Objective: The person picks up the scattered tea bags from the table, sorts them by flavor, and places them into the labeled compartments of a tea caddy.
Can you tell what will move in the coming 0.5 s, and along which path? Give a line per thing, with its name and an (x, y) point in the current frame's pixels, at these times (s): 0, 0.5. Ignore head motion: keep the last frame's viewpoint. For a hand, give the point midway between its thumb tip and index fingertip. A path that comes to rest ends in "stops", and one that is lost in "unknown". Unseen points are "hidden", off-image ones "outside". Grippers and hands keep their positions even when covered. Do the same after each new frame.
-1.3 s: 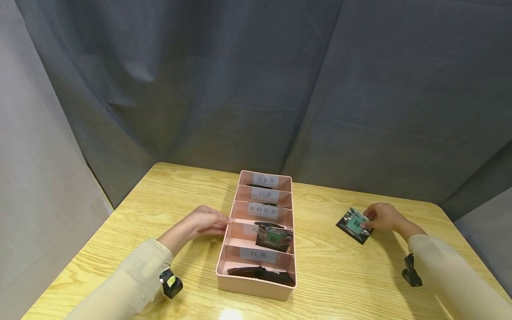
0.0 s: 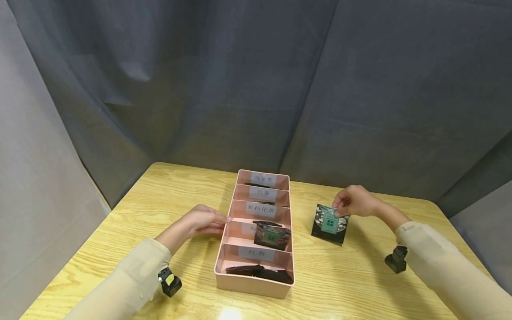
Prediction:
black tea bag packet with green label: (330, 224) (322, 217)

